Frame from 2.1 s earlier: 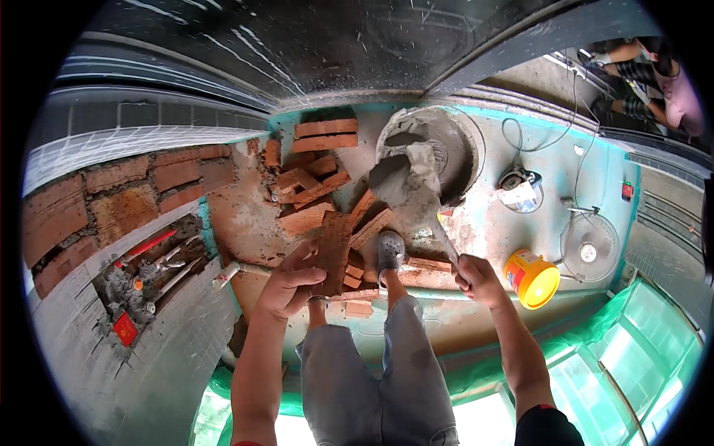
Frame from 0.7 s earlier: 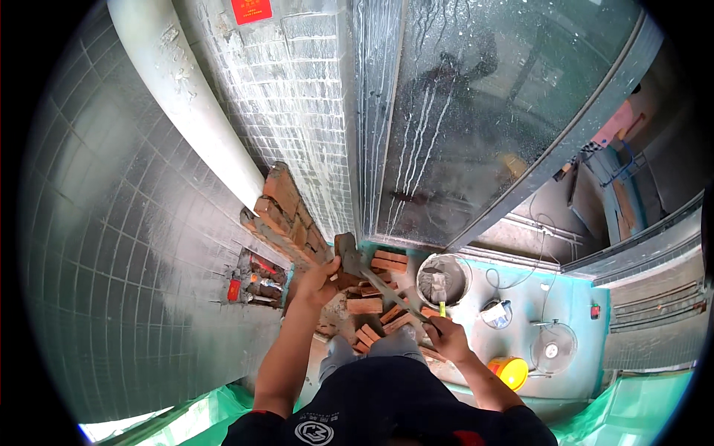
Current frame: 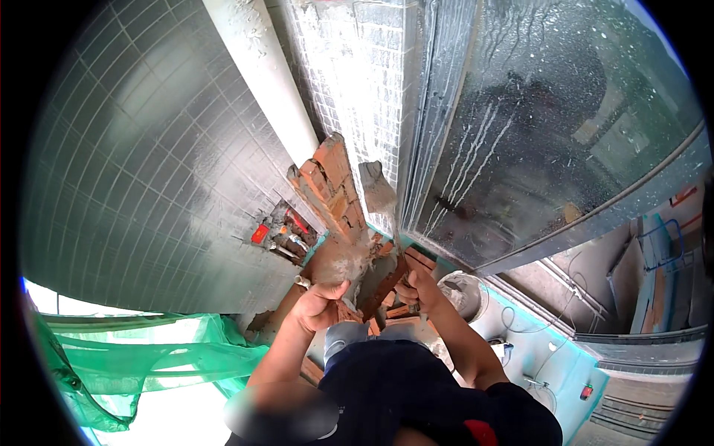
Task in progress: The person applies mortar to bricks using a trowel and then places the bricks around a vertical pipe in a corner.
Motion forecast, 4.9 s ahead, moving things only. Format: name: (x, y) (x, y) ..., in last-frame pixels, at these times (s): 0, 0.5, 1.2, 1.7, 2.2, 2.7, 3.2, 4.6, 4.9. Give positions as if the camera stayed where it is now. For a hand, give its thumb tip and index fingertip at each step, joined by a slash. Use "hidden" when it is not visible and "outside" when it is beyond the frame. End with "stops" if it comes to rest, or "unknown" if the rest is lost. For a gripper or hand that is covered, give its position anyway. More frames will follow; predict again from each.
metal bricklaying trowel: (386, 207) (354, 205) (413, 242) (434, 271) (434, 281) (433, 279) (424, 275) (317, 228) (307, 223)
long red brick: (377, 285) (316, 246) (253, 186) (264, 168) (280, 160) stops
left hand: (342, 279)/(363, 281) (317, 270)/(314, 249) (265, 190)/(266, 196) (275, 168)/(268, 178) (292, 165)/(283, 176) (294, 167)/(287, 174) (294, 167)/(285, 176) (290, 165)/(288, 177) (278, 167)/(280, 163)
right hand: (408, 273)/(391, 267) (355, 248)/(349, 255) (403, 270)/(396, 273) (422, 295)/(415, 300) (419, 305)/(415, 311) (419, 306)/(414, 312) (409, 303)/(406, 310) (339, 264)/(346, 258) (327, 255)/(333, 249)

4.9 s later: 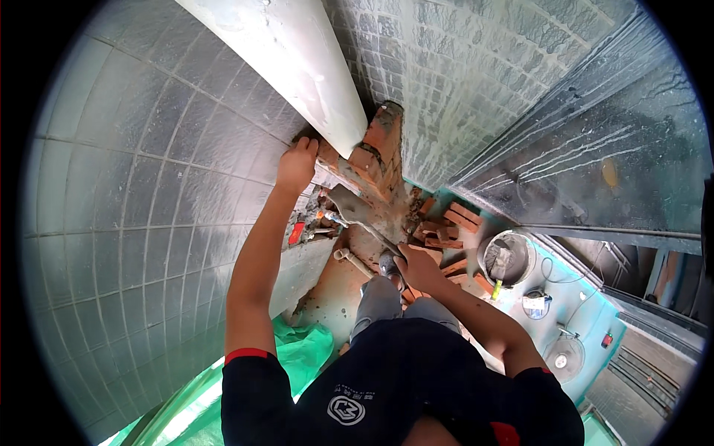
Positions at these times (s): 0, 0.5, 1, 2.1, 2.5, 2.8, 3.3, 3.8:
metal bricklaying trowel: (363, 220) (352, 200) (347, 187) (342, 188) (338, 177) (329, 172) (356, 187) (348, 193)
left hand: (309, 154)/(311, 148) (315, 156)/(311, 152) (315, 157)/(313, 153) (311, 152)/(309, 153) (314, 204)/(312, 197) (325, 211)/(322, 194) (318, 182)/(321, 155) (320, 186)/(321, 157)
right hand: (397, 260)/(400, 247) (368, 243)/(375, 260) (364, 233)/(356, 237) (365, 233)/(356, 240) (367, 229)/(365, 241) (350, 217)/(354, 215) (381, 239)/(381, 241) (387, 234)/(394, 225)

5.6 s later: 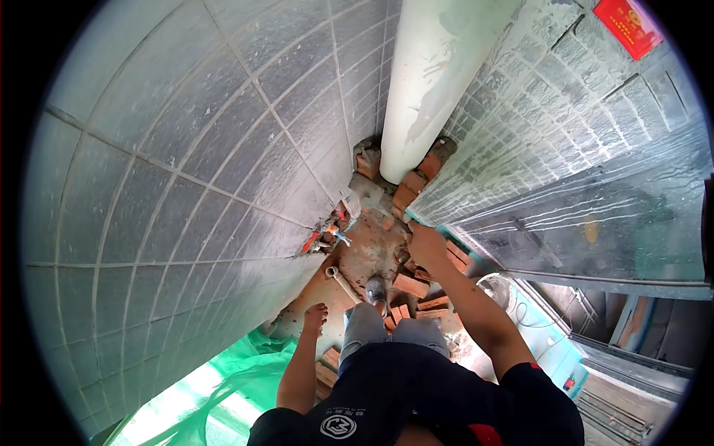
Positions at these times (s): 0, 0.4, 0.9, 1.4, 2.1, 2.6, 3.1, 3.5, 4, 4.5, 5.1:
metal bricklaying trowel: (382, 203) (383, 200) (403, 193) (397, 182) (391, 175) (393, 177) (394, 183) (376, 207) (385, 221) (434, 212) (443, 221)
left hand: (325, 308)/(328, 305) (334, 314)/(337, 310) (335, 306)/(339, 302) (369, 209)/(360, 180) (373, 200)/(362, 164) (370, 202)/(364, 168) (368, 206)/(364, 172) (346, 273)/(346, 254) (332, 325)/(332, 312) stops
right hand: (410, 236)/(414, 226) (414, 239)/(415, 223) (441, 253)/(442, 234) (418, 240)/(414, 251) (415, 225)/(412, 244) (419, 228)/(416, 247) (425, 243)/(427, 248) (407, 251)/(412, 243) (410, 269)/(413, 265) (449, 257)/(437, 271) (455, 274)/(447, 282)

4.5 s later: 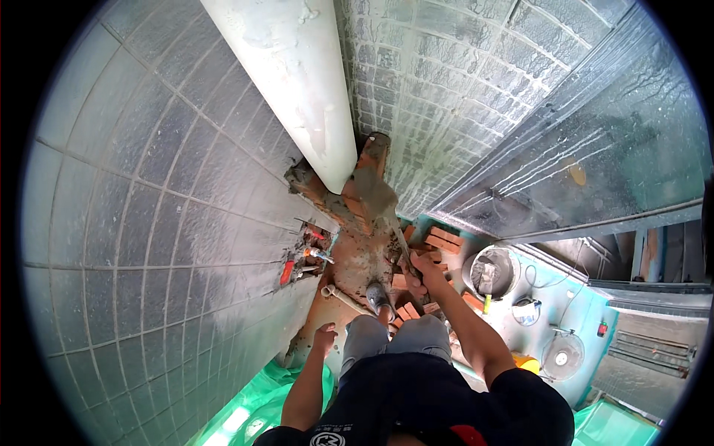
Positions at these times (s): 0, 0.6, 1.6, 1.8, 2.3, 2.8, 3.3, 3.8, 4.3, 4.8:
metal bricklaying trowel: (387, 212) (399, 218) (324, 219) (325, 221) (379, 258) (480, 329) (493, 320) (489, 279) (490, 281) (493, 293)
short red brick piece: hidden hidden hidden hidden hidden (412, 256) (412, 256) (410, 256) (443, 277) (469, 276)
left hand: (336, 336)/(334, 325) (337, 338)/(335, 330) (333, 348)/(332, 340) (333, 347)/(333, 340) (331, 340)/(331, 332) (362, 314)/(360, 319) (416, 281)/(410, 275) (422, 259)/(410, 253) (445, 274)/(443, 271) (471, 274)/(474, 268)
right hand: (416, 253)/(407, 270) (425, 269)/(422, 279) (352, 250)/(359, 258) (353, 248)/(361, 258) (414, 286)/(418, 289) (481, 353)/(481, 363) (498, 349)/(494, 357) (495, 296)/(492, 304) (498, 301)/(494, 308) (515, 316)/(515, 312)

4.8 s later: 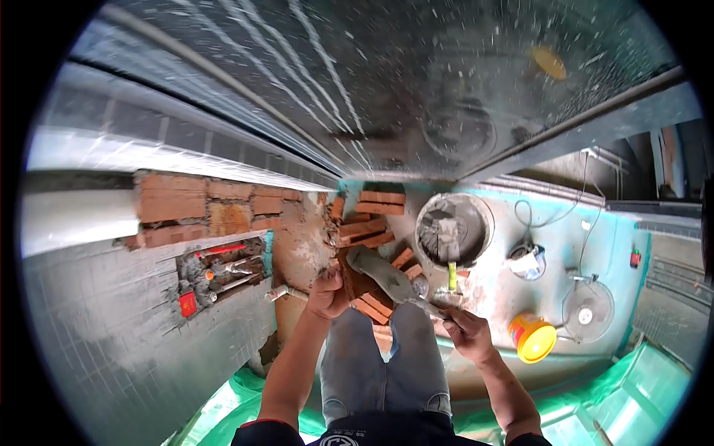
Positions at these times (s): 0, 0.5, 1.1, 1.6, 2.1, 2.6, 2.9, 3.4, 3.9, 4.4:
metal bricklaying trowel: (399, 290) (342, 299) (313, 292) (365, 284) (348, 279) (327, 284) (314, 287) (313, 284) (277, 286) (189, 272)
short red brick piece: (345, 274) (227, 329) (115, 266) (112, 237) (114, 232) (116, 234) (115, 234) (120, 232) (139, 219) (128, 225)
left hand: (336, 276)/(354, 258) (204, 339)/(217, 295) (119, 265)/(120, 278) (119, 230)/(118, 250) (124, 230)/(122, 242) (119, 250)/(117, 251) (120, 245)/(108, 229) (126, 240)/(113, 227) (158, 232)/(159, 225) (119, 233)/(152, 225)
right hand: (445, 322)/(447, 314) (409, 350)/(408, 345) (374, 353)/(383, 367) (410, 365)/(409, 367) (392, 362)/(392, 361) (374, 357)/(377, 361) (364, 355)/(369, 361) (359, 350)/(363, 355) (328, 347)/(340, 361) (226, 324)/(246, 327)

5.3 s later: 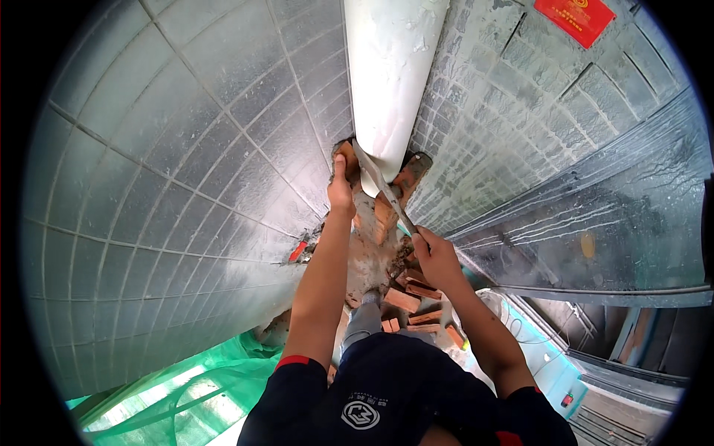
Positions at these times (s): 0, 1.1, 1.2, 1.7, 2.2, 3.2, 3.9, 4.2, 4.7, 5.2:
metal bricklaying trowel: (382, 184) (368, 216) (361, 211) (357, 199) (378, 195) (432, 254) (475, 322) (472, 311) (468, 316) (431, 278)
left hand: (339, 155)/(346, 162) (322, 322)/(319, 330) (320, 320)/(318, 329) (330, 313)/(329, 322) (331, 312)/(331, 320) (330, 324)/(327, 327) (304, 348)/(302, 342) (301, 384)/(303, 382) (327, 375)/(323, 373) (341, 345)/(334, 350)
right hand: (414, 236)/(415, 228) (397, 261)/(402, 250) (394, 253)/(399, 244) (396, 247)/(400, 237) (415, 258)/(419, 252) (449, 294)/(444, 302) (472, 341)/(466, 345) (470, 324)/(464, 329) (469, 337)/(463, 346) (453, 322)/(448, 333)

